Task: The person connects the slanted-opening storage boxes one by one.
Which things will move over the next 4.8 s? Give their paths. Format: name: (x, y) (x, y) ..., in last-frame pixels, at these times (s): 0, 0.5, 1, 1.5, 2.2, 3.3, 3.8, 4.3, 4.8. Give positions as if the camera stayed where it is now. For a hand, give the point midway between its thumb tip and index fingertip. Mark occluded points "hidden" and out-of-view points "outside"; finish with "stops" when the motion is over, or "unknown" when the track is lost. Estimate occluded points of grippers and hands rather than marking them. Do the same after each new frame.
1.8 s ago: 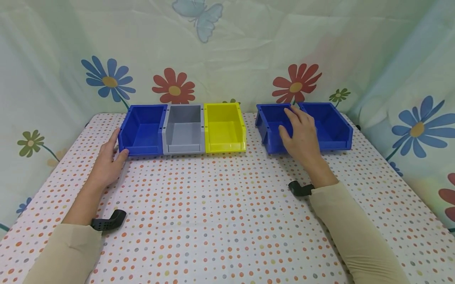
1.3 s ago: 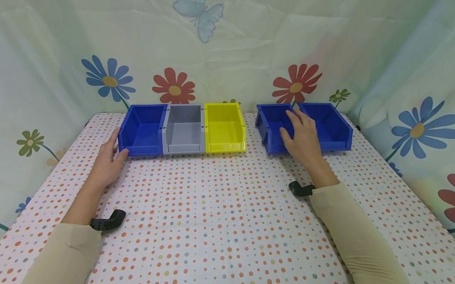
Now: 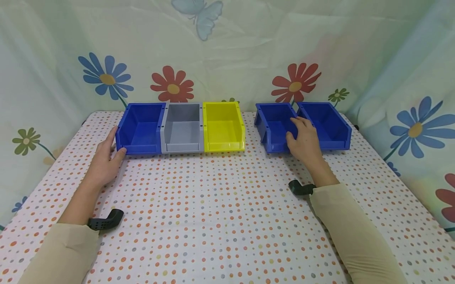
blue plastic storage bin: (278, 127) (277, 126) (275, 125) (275, 125) (278, 119) (273, 112) (269, 113) stops
right hand: (301, 125) (303, 124) (304, 124) (303, 125) (308, 120) (305, 114) (300, 115) stops

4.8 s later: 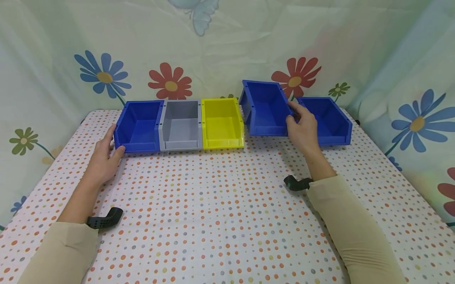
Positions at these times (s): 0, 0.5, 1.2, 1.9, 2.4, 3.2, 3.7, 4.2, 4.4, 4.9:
blue plastic storage bin: (267, 109) (265, 109) (264, 110) (263, 110) (264, 109) (264, 111) (263, 113) (263, 116) stops
right hand: (300, 108) (298, 108) (296, 107) (289, 105) (262, 113) (253, 120) (252, 122) (252, 123) stops

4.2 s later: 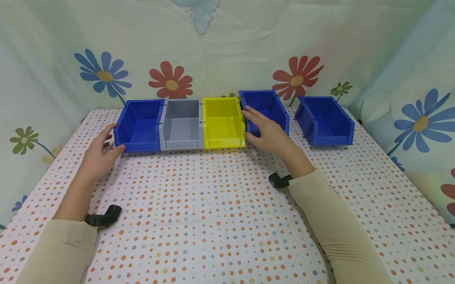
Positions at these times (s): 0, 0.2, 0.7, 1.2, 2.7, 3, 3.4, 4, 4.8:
right hand: (253, 123) (253, 124) (252, 125) (252, 126) (259, 123) (268, 121) (280, 115) (306, 112) (323, 111)

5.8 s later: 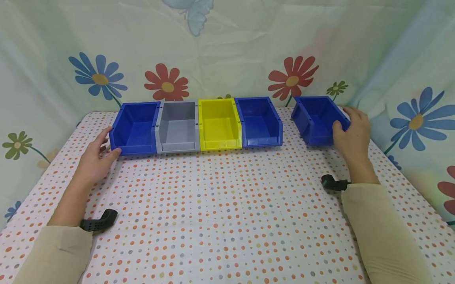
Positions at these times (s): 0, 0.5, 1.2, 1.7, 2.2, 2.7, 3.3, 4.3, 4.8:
blue plastic storage bin: (321, 121) (321, 120) (320, 123) (320, 121) (320, 117) (317, 113) (311, 108) (304, 108) (301, 107)
right hand: (353, 113) (357, 117) (356, 122) (357, 121) (356, 117) (353, 114) (346, 109) (340, 108) (337, 105)

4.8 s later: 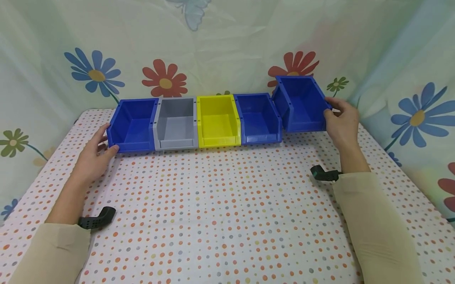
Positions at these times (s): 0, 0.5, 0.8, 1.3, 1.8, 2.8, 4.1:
blue plastic storage bin: (301, 104) (300, 105) (300, 106) (301, 105) (301, 105) (300, 105) (297, 116)
right hand: (338, 102) (337, 100) (335, 100) (313, 101) (295, 111) (292, 112) (287, 120)

